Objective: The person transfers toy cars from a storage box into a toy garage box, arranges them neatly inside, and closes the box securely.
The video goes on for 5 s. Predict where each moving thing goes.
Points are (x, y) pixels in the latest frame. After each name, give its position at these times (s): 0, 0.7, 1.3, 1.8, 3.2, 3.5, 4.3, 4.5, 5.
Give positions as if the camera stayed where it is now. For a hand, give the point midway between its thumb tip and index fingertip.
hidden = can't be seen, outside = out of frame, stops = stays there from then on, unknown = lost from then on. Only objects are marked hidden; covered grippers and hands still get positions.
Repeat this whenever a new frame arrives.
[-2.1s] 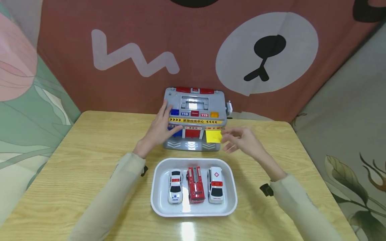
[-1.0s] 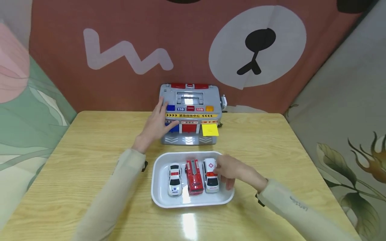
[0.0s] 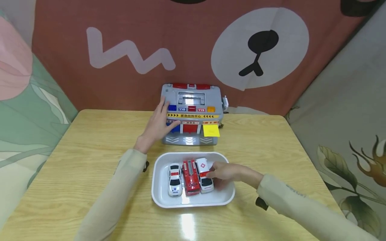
white toy ambulance: (204, 175) (203, 173) (205, 171) (207, 171) (229, 155) (235, 150) (231, 145) (229, 142) (219, 143)
right hand: (209, 178) (208, 175) (210, 173) (213, 174) (236, 160) (241, 156) (238, 149) (235, 148) (226, 148)

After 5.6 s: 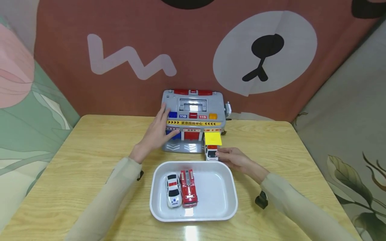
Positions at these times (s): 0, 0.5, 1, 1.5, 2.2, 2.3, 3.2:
right hand: (219, 152) (217, 149) (215, 148) (213, 150) (214, 149) (215, 148) (218, 134)

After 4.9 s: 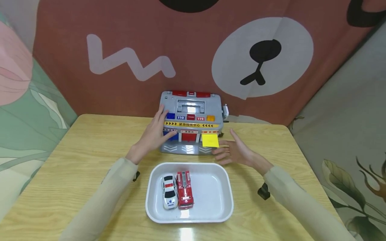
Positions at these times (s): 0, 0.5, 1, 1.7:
right hand: (224, 136) (227, 133) (209, 123) (204, 126)

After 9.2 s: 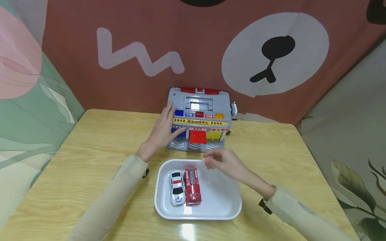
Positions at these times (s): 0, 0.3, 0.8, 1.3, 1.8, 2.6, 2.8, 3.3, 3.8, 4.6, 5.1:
red toy fire truck: (192, 185) (192, 185) (192, 185) (192, 185) (193, 185) (198, 183) (200, 185) (203, 181) (212, 175) (235, 154) (237, 150)
right hand: (206, 159) (206, 177) (205, 194) (199, 193) (201, 194) (205, 192) (206, 191) (209, 185) (219, 176) (239, 157) (241, 153)

